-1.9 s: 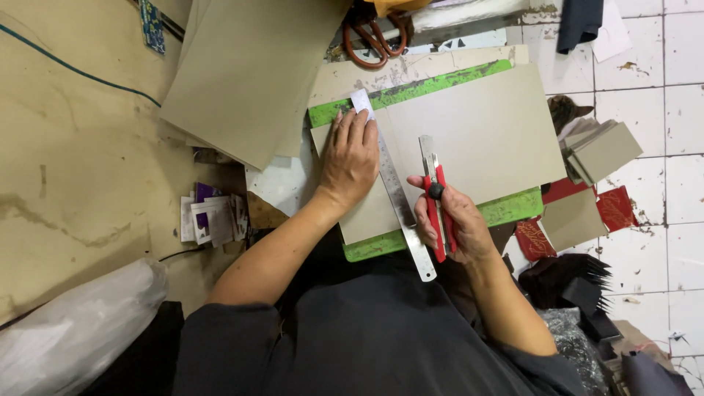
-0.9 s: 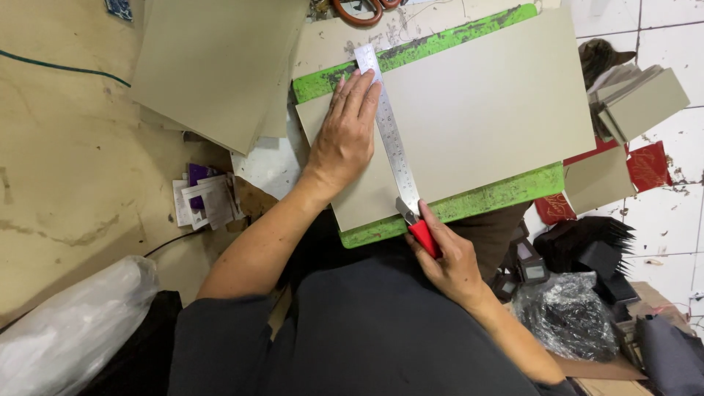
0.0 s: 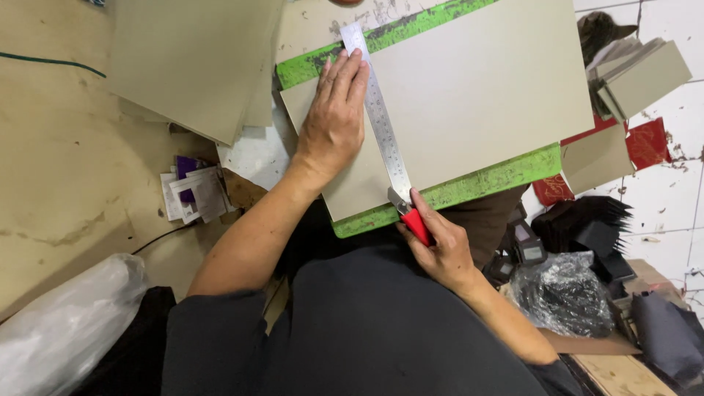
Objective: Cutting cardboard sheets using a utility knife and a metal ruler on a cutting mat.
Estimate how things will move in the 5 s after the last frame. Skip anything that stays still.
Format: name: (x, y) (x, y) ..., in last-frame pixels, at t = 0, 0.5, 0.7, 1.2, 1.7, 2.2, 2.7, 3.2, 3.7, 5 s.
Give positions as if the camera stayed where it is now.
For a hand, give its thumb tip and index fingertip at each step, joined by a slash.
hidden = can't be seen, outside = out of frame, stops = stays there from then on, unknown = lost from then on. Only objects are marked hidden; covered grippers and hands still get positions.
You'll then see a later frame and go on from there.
red utility knife: (411, 220) (413, 221) (413, 220) (415, 219) (415, 219) (415, 219) (416, 220) (415, 219) (416, 220) (321, 154)
metal ruler: (382, 124) (381, 125) (381, 124) (383, 125) (383, 124) (384, 123) (383, 124) (382, 125) (385, 129) (384, 154)
scissors with orange-brown handles: (348, 2) (348, 2) (348, 2) (348, 2) (348, 2) (348, 2) (348, 2) (348, 2) (348, 2) outside
left hand: (350, 96)/(364, 63) (350, 96)/(363, 64) (349, 96)/(364, 64) (350, 97)/(364, 63) (350, 98)/(365, 61) (354, 95)/(364, 60) (349, 96)/(364, 63) (351, 96)/(363, 62) (368, 103)/(367, 63) (322, 151)/(337, 133)
right hand: (401, 230)/(414, 191) (401, 228)/(414, 193) (401, 227)/(415, 192) (404, 226)/(415, 192) (404, 227)/(416, 192) (404, 227)/(417, 193) (403, 227)/(416, 191) (402, 227)/(415, 192) (403, 231)/(416, 194) outside

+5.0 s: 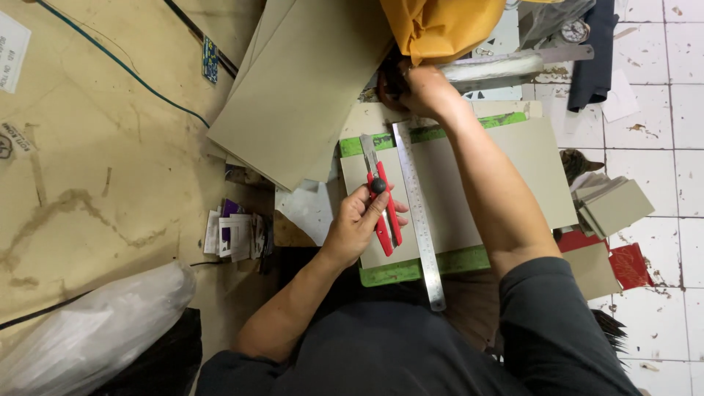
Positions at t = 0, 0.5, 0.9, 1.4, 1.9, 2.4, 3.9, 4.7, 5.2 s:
red utility knife: (380, 198) (411, 205) (445, 229) (446, 233) (460, 235) (465, 236) (433, 221) (385, 220) (381, 216)
scissors with orange-brown handles: (394, 79) (462, 179) (497, 203) (490, 206) (512, 211) (521, 214) (514, 224) (406, 87) (404, 84)
left hand: (385, 193)/(393, 185) (400, 190)/(424, 206) (441, 210)/(456, 244) (446, 219)/(456, 248) (465, 223)/(466, 255) (469, 226)/(467, 256) (435, 202)/(455, 215) (383, 204)/(402, 212) (380, 209)/(398, 201)
right hand: (401, 99)/(409, 88) (438, 217)/(451, 171) (453, 211)/(462, 199) (459, 218)/(465, 203) (477, 219)/(487, 201) (494, 222)/(501, 201) (498, 213)/(508, 198) (402, 99)/(410, 91) (406, 84)/(412, 92)

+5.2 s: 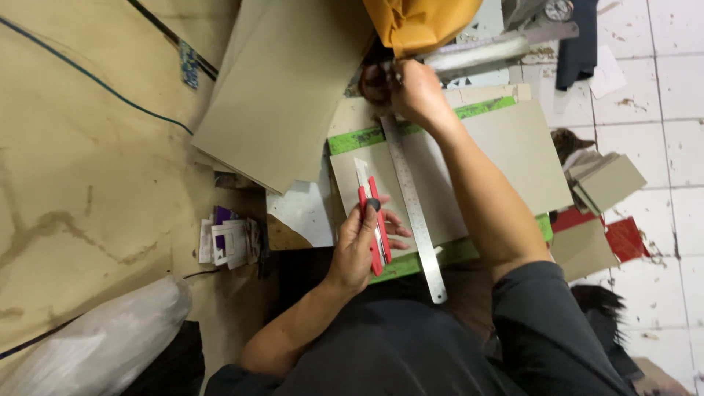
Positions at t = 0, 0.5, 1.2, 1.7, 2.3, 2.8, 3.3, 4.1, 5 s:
red utility knife: (373, 216) (383, 206) (384, 205) (432, 223) (440, 225) (451, 218) (450, 218) (449, 218) (467, 217)
left hand: (371, 209)/(389, 198) (382, 202)/(392, 187) (383, 202)/(393, 188) (434, 227)/(443, 210) (439, 233)/(447, 232) (438, 243)/(444, 211) (440, 235)/(447, 213) (442, 237)/(448, 221) (446, 244)/(461, 207)
right hand: (389, 77)/(396, 84) (467, 259)/(453, 251) (476, 283)/(468, 280) (442, 240)/(455, 213) (442, 233)/(450, 219) (444, 227)/(460, 234) (441, 227)/(459, 226) (445, 229)/(458, 217) (461, 225)/(465, 226)

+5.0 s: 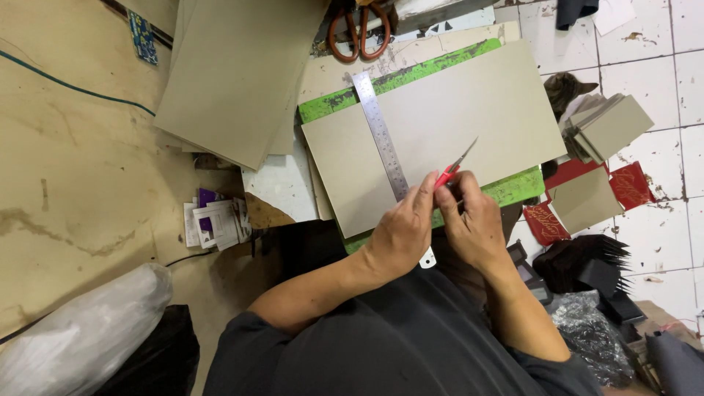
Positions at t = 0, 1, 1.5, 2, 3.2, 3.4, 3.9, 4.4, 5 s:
red utility knife: (444, 178) (447, 165) (393, 123) (387, 115) (407, 133) (392, 116) (391, 132) (432, 243) (391, 116)
left hand: (426, 208)/(438, 168) (405, 192)/(377, 124) (388, 192)/(376, 121) (393, 193)/(375, 120) (399, 200)/(377, 123) (392, 194)/(375, 123) (391, 190)/(377, 121) (403, 197)/(378, 122) (392, 196)/(374, 123)
right hand: (438, 187)/(444, 187) (444, 192)/(452, 152) (384, 186)/(404, 115) (407, 149)/(390, 108) (422, 171)/(415, 129) (406, 149)/(398, 112) (389, 188)/(394, 126) (452, 303)/(442, 245) (406, 152)/(399, 114)

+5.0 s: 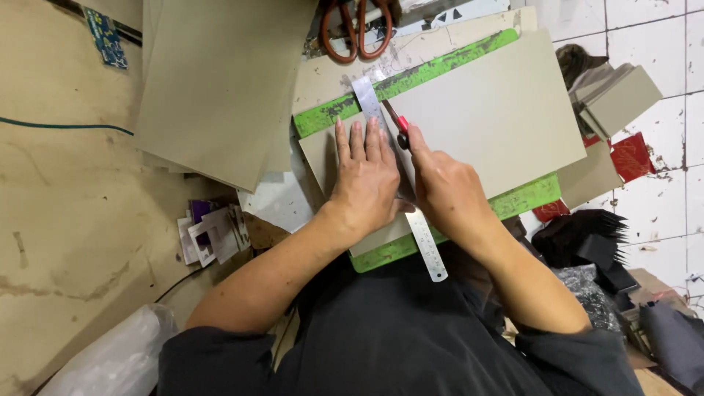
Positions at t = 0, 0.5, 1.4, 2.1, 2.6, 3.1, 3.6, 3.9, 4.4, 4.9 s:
red utility knife: (403, 129) (406, 157) (407, 136) (429, 209) (466, 239) (398, 131) (421, 191) (447, 260) (402, 137) (396, 136)
left hand: (405, 210)/(384, 134) (402, 209)/(384, 135) (413, 208)/(385, 131) (419, 212)/(386, 132) (416, 212)/(385, 134) (396, 203)/(383, 136) (415, 211)/(384, 132) (414, 211)/(384, 133) (400, 210)/(382, 135) (401, 210)/(383, 135)
right hand: (421, 168)/(412, 125) (409, 204)/(412, 153) (403, 210)/(420, 135) (456, 266)/(433, 206) (500, 305)/(479, 242) (406, 180)/(406, 129) (451, 248)/(428, 190) (479, 320)/(458, 264) (418, 178)/(411, 133) (421, 180)/(398, 132)

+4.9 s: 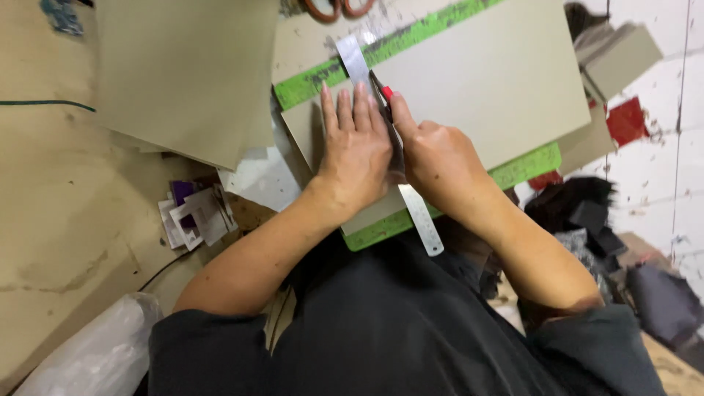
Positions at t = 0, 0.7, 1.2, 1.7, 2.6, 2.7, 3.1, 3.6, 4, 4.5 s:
red utility knife: (387, 98) (446, 232) (386, 85) (418, 172) (385, 82) (382, 88) (431, 204) (440, 152) (384, 92) (442, 225)
left hand: (395, 180)/(373, 98) (410, 182)/(375, 96) (403, 187)/(372, 100) (409, 182)/(374, 97) (404, 182)/(372, 98) (401, 185)/(371, 98) (410, 183)/(374, 98) (410, 182)/(373, 95) (401, 187)/(371, 103) (411, 181)/(375, 99)
right hand: (416, 146)/(390, 93) (483, 296)/(457, 235) (411, 127)/(393, 82) (448, 228)/(426, 170) (412, 128)/(397, 77) (411, 127)/(388, 87) (454, 261)/(441, 203) (462, 207)/(451, 152) (407, 134)/(388, 90) (470, 285)/(452, 224)

